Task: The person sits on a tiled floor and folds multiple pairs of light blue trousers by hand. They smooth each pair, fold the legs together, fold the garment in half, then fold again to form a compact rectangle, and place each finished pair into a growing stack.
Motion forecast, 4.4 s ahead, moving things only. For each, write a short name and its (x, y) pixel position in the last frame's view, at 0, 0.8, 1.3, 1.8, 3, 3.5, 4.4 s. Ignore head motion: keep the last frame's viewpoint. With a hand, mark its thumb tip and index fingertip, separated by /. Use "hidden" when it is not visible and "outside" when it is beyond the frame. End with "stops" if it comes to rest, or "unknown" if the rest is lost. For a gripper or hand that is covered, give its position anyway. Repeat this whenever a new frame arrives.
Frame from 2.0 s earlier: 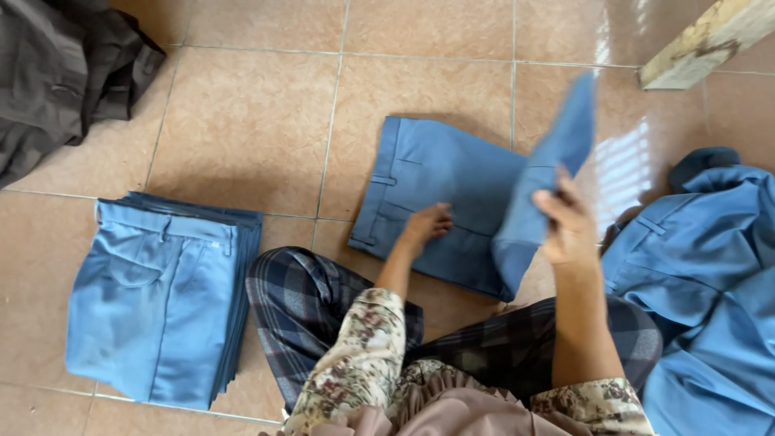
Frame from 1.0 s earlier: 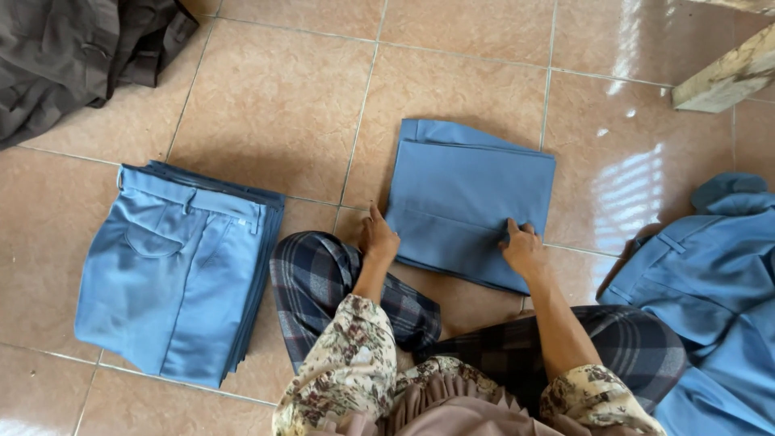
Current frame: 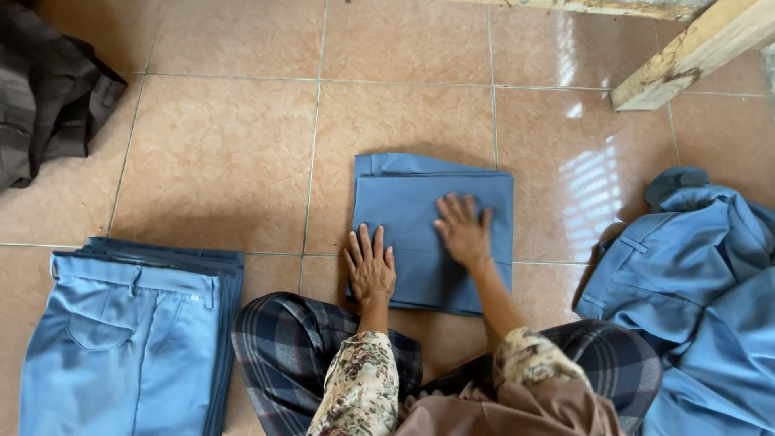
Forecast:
light blue trousers: (432, 234) (435, 236) (420, 248) (368, 227) (405, 219) (391, 235) (176, 292)
left hand: (390, 249)/(379, 228) (379, 253)/(346, 235) (387, 273)/(364, 270) (407, 209)/(362, 177) (326, 239)/(306, 237) (393, 279)/(374, 282) (95, 408)/(95, 377)
right hand: (435, 224)/(440, 201) (449, 271)/(473, 242) (448, 319)/(431, 266) (413, 293)/(439, 266) (449, 273)/(456, 263) (424, 287)/(429, 283) (267, 164)/(286, 122)

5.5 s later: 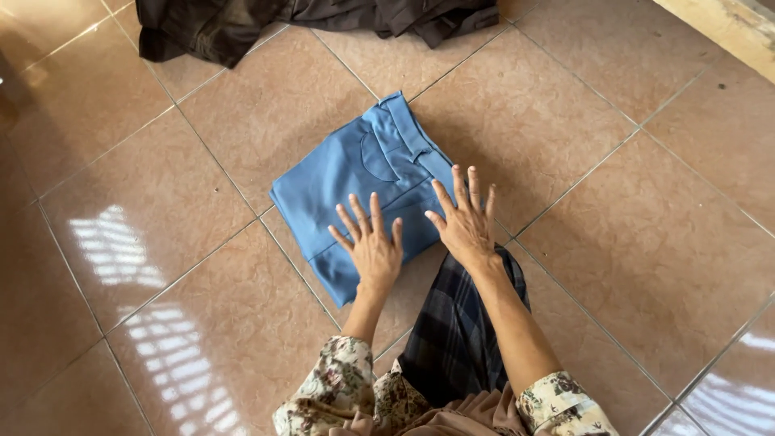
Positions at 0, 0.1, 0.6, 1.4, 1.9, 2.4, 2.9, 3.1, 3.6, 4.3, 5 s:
light blue trousers: outside outside outside outside outside outside outside outside outside outside (676, 372)
left hand: (397, 221)/(372, 195) (410, 213)/(385, 188) (546, 223)/(538, 190) outside outside outside outside outside outside (629, 305)/(574, 291) (587, 157)/(578, 149)
right hand: (428, 211)/(436, 182) (432, 211)/(441, 181) (571, 232)/(596, 211) outside outside outside outside outside outside (624, 364)/(628, 359) (680, 384)/(685, 398)

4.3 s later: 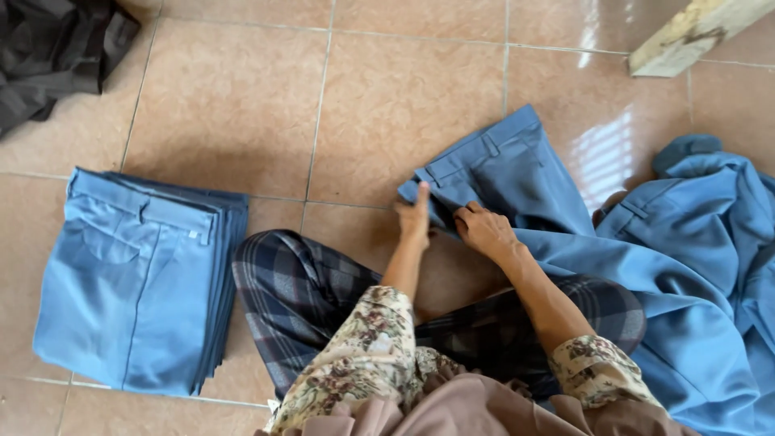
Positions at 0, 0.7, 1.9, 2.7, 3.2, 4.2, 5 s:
light blue trousers: (563, 248) (479, 206) (387, 187) (345, 163) stops
left hand: (424, 179)/(396, 198) (308, 87)/(300, 85) (253, 88)/(258, 101) (233, 157)/(192, 164) (354, 220)/(359, 206) (403, 183)/(402, 171) (434, 195)/(437, 171)
right hand: (456, 225)/(459, 218) (496, 208)/(508, 214) (494, 199)/(497, 199) (503, 196)/(517, 179) (505, 208)/(523, 189) (478, 187)/(485, 165) (457, 196)/(466, 175)

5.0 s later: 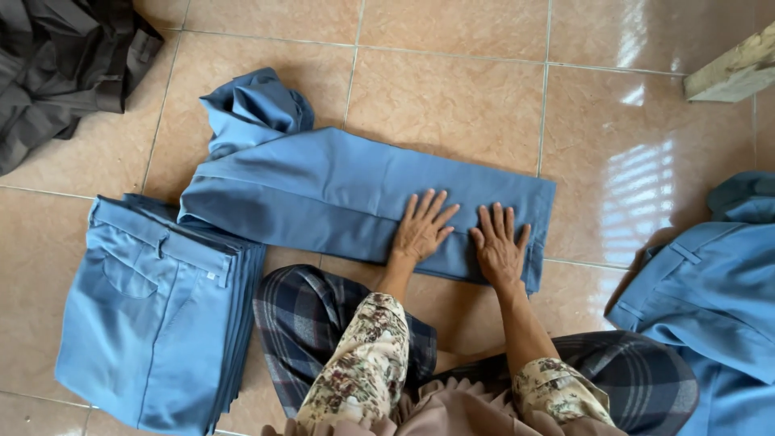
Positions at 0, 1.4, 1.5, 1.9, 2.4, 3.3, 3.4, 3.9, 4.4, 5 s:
light blue trousers: (357, 194) (352, 195) (352, 197) (354, 213) (472, 252) (400, 204) (402, 202) (400, 197) (403, 190) (401, 198)
left hand: (450, 225)/(454, 200) (396, 225)/(384, 205) (396, 225)/(382, 205) (393, 220)/(380, 198) (515, 289)/(513, 261) (369, 207)/(377, 205) (394, 213)/(383, 207) (466, 246)/(470, 222) (450, 217)/(447, 189) (424, 226)/(417, 203)
right hand: (474, 229)/(484, 206) (525, 240)/(557, 230) (520, 241)/(554, 234) (544, 236)/(558, 228) (724, 272)/(709, 247) (532, 229)/(550, 216) (538, 235)/(568, 224) (478, 237)/(485, 213) (475, 226)/(487, 201) (532, 261)/(553, 257)

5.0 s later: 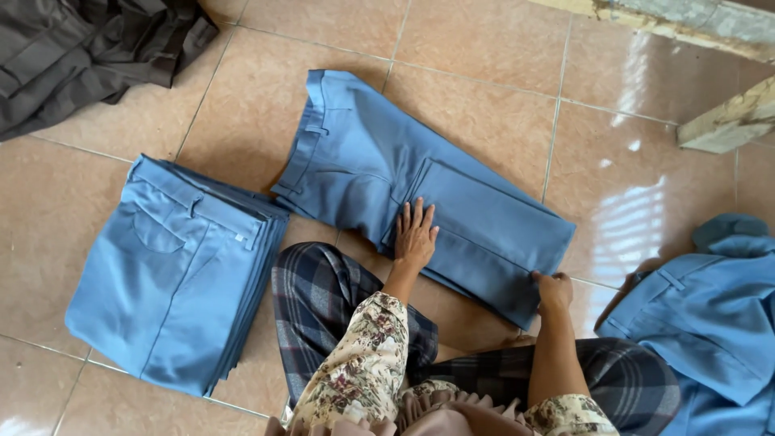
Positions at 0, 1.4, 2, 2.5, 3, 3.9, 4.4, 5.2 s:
light blue trousers: (418, 200) (478, 210) (459, 211) (451, 205) (452, 210) (432, 197) stops
left hand: (437, 227)/(433, 207) (406, 190)/(418, 198) (380, 218)/(366, 206) (367, 220)/(359, 213) (391, 228)/(364, 224) (461, 173)/(448, 159) (349, 229)/(346, 232) (361, 239)/(350, 231)
right hand: (531, 276)/(550, 276) (470, 199)/(489, 169) (478, 267)/(502, 239) (481, 267)/(502, 239) (453, 297)/(475, 249) (473, 264)/(494, 245) (480, 283)/(487, 277) (484, 280)/(489, 280)

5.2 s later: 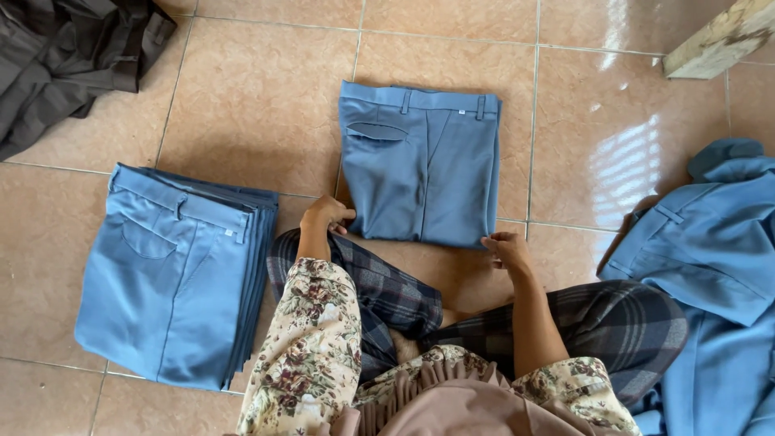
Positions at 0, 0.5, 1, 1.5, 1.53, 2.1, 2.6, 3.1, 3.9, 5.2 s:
left hand: (352, 217)/(341, 211) (332, 215)/(325, 217) (352, 187)/(335, 191) (363, 152)/(342, 160) (365, 152)/(342, 158) (361, 160)/(340, 162) (346, 215)/(341, 211) (332, 208)/(331, 208) (337, 203)/(333, 210) (338, 174)/(332, 166)
right hand: (481, 241)/(487, 241) (490, 241)/(496, 242) (483, 201)/(484, 204) (483, 169)/(495, 171) (483, 167)/(494, 167) (496, 175)/(506, 169) (480, 239)/(485, 238) (484, 250)/(484, 248) (478, 233)/(483, 232) (478, 222)/(488, 204)

